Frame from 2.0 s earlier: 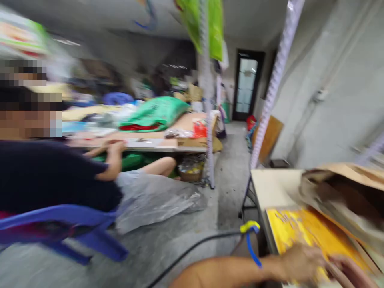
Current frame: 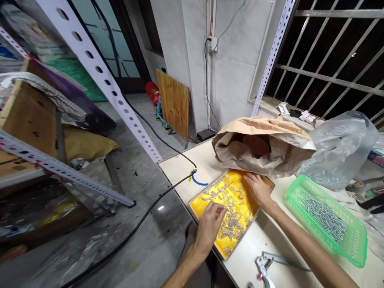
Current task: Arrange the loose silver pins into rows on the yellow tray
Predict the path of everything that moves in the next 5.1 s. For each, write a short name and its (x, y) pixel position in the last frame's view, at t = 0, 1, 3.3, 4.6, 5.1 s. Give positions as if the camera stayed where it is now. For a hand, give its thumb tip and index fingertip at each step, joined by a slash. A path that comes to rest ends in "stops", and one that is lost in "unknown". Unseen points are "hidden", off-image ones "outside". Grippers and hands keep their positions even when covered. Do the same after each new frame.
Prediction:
left hand: (226, 207)/(225, 209) (219, 209)/(222, 199) (163, 264)/(168, 247) (181, 257)/(184, 241) (187, 254)/(190, 234)
right hand: (248, 184)/(240, 183) (245, 167)/(239, 163) outside unknown

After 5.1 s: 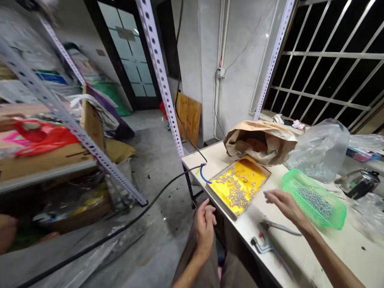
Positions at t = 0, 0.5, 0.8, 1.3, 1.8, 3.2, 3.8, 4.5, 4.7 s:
small bunch of silver pins: hidden hidden (243, 187) (241, 185) (236, 196) (240, 190) (245, 184) (239, 186) (237, 183)
left hand: (209, 212)/(208, 205) (225, 195)/(226, 190) (241, 186)/(243, 183) (240, 187)/(242, 191) (237, 192)/(232, 202) (240, 188)/(236, 202) (242, 185)/(246, 182) (239, 185)/(235, 193) (238, 182)/(236, 190)
right hand: (266, 195)/(263, 199) (254, 174)/(252, 177) (243, 185)/(242, 189) (241, 184)/(241, 187) (238, 176)/(239, 180) (246, 183)/(245, 184) (245, 182)/(246, 186) (238, 186)/(239, 187) (238, 182)/(238, 184)

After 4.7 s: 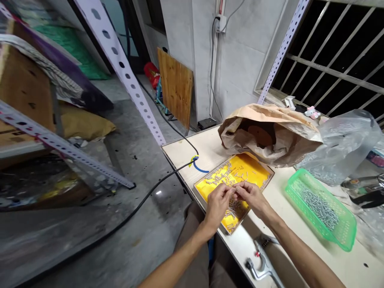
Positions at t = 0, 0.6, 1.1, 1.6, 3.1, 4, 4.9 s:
small bunch of silver pins: (234, 188) hidden hidden hidden (241, 188) (245, 188) (237, 191)
left hand: (235, 189)/(232, 196) (231, 187)/(227, 187) (228, 191)/(225, 178) (226, 189)/(225, 178) (241, 190)/(237, 195) (239, 194)/(241, 192) (237, 195)/(238, 193)
right hand: (235, 189)/(234, 188) (255, 178)/(252, 177) (263, 179)/(260, 178) (254, 185)/(256, 183) (246, 187)/(243, 185) (243, 193)/(247, 196) (249, 197)/(248, 202)

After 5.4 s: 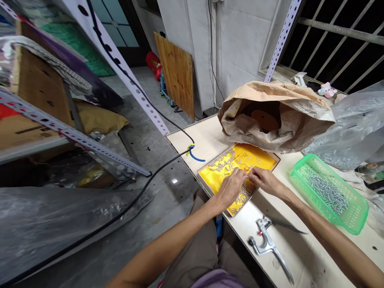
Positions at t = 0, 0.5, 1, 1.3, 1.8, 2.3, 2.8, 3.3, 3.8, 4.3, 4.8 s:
small bunch of silver pins: (248, 174) (240, 174) (249, 186) (247, 182) (247, 174) (245, 173) (232, 181) (235, 187) (236, 191) (242, 182) (235, 182)
left hand: (244, 176)/(244, 178) (240, 173)/(237, 178) (247, 193)/(248, 193) (245, 185)/(244, 188) (245, 177)/(246, 177) (244, 175)/(240, 182) (232, 182)/(234, 183) (234, 191)/(233, 194) (233, 194)/(234, 197) (238, 184)/(238, 187) (232, 180)/(233, 187)
right hand: (249, 174)/(251, 179) (257, 183)/(254, 181) (254, 170)/(250, 170) (256, 172)/(253, 174) (246, 175)/(246, 176) (246, 175)/(243, 172) (243, 189)/(243, 191) (249, 183)/(247, 186) (246, 182)/(242, 184) (241, 183)/(239, 185) (238, 185)/(237, 182)

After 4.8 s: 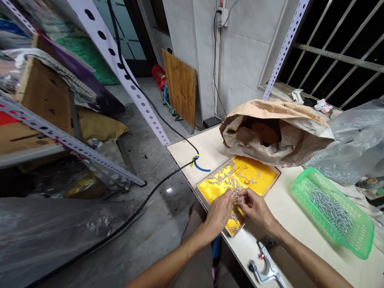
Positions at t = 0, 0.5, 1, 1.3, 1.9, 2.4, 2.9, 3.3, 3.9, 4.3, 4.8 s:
small bunch of silver pins: (236, 197) (242, 191) (242, 192) (231, 185) (223, 176) (237, 186) (233, 190) (226, 179) (234, 183) (235, 190) (225, 182)
left hand: (232, 194)/(233, 202) (239, 195)/(242, 187) (239, 194)/(238, 199) (232, 187)/(231, 191) (222, 180)/(228, 174) (235, 190)/(239, 190) (229, 192)/(230, 195) (224, 182)/(228, 183) (230, 187)/(234, 184) (232, 192)/(230, 201) (224, 183)/(227, 185)
right hand: (239, 201)/(237, 197) (249, 185)/(250, 190) (242, 193)/(244, 196) (245, 182)/(239, 180) (236, 171)/(233, 172) (237, 188)/(238, 186) (237, 188)/(235, 187) (234, 177)/(233, 179) (234, 184)/(235, 187) (236, 189)/(238, 192) (229, 171)/(228, 174)

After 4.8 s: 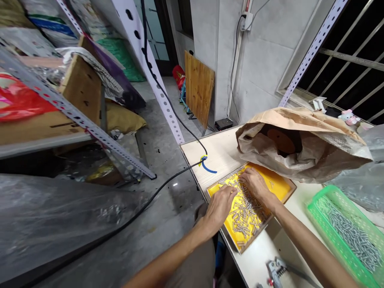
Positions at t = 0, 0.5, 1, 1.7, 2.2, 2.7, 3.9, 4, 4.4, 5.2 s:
small bunch of silver pins: (236, 190) (247, 204) (235, 196) (243, 195) (245, 202) (218, 184) (240, 198) (240, 198) (238, 196) (226, 188)
left hand: (235, 192)/(237, 194) (244, 205)/(245, 209) (233, 199)/(233, 194) (240, 198)/(246, 193) (243, 204)/(242, 211) (216, 187)/(219, 189) (244, 197)/(241, 199) (243, 197)/(239, 200) (241, 195)/(235, 199) (230, 183)/(227, 189)
right hand: (240, 179)/(239, 181) (245, 206)/(250, 210) (251, 195)/(246, 196) (241, 194)/(244, 201) (246, 200)/(246, 206) (234, 187)/(231, 189) (241, 199)/(239, 197) (240, 199)/(240, 200) (238, 199)/(238, 202) (246, 203)/(241, 207)

